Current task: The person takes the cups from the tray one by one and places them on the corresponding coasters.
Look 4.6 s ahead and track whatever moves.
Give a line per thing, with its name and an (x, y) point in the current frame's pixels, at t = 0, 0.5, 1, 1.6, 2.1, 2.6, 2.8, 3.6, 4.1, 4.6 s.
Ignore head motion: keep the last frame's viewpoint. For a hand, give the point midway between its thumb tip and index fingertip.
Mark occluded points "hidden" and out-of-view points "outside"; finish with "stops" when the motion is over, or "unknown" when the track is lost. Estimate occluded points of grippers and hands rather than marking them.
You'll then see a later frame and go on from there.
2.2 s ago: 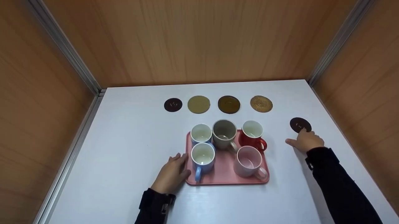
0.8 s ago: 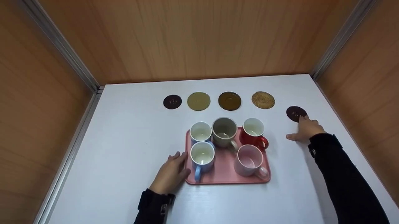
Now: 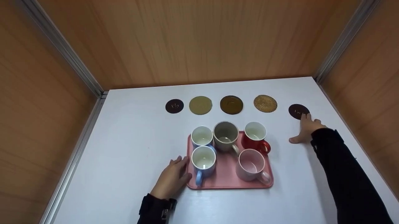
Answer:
left hand: (187, 165) (187, 166) (187, 165) (187, 166) (187, 166) (186, 166) (186, 165) (179, 163) (181, 156) (189, 153)
right hand: (294, 128) (291, 127) (292, 127) (295, 131) (296, 134) (296, 134) (296, 134) (265, 146) (265, 142) (262, 142)

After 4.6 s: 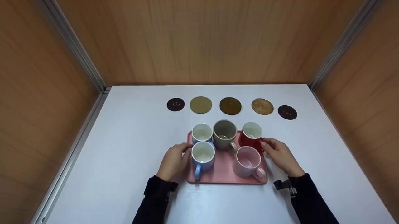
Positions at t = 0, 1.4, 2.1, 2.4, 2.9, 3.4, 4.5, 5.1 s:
left hand: (189, 148) (191, 139) (192, 133) (198, 136) (204, 131) (200, 130) (192, 127) (186, 139)
right hand: (258, 141) (255, 152) stops

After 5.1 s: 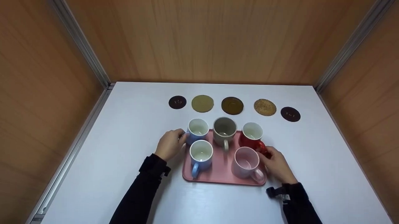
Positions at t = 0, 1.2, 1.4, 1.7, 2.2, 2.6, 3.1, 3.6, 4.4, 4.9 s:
light blue mug: (198, 131) (173, 98) (174, 92) (175, 92) (175, 94) stops
left hand: (185, 137) (166, 106) (168, 99) (170, 98) (172, 102) (169, 103) (173, 133) (189, 158) (197, 171) (198, 171)

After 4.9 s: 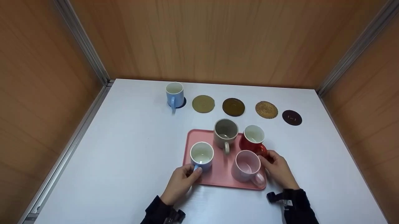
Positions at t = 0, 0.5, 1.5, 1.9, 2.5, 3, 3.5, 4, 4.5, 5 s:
light blue mug: (202, 157) (202, 157) (200, 155) (200, 155) (200, 155) (200, 155) (204, 155) (201, 147) (193, 133) hidden
left hand: (197, 173) (197, 173) (190, 167) (190, 166) (189, 168) (189, 168) (189, 164) (186, 158) (180, 144) unknown

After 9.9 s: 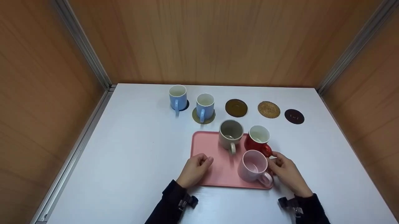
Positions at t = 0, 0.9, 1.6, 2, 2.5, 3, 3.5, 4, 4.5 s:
red mug with white interior: (257, 139) (257, 139) (258, 139) (258, 139) (257, 138) (258, 140) (259, 141) (266, 122) (246, 99)
right hand: (263, 156) (261, 155) (262, 155) (263, 154) (261, 154) (263, 155) (264, 153) (271, 135) (251, 106)

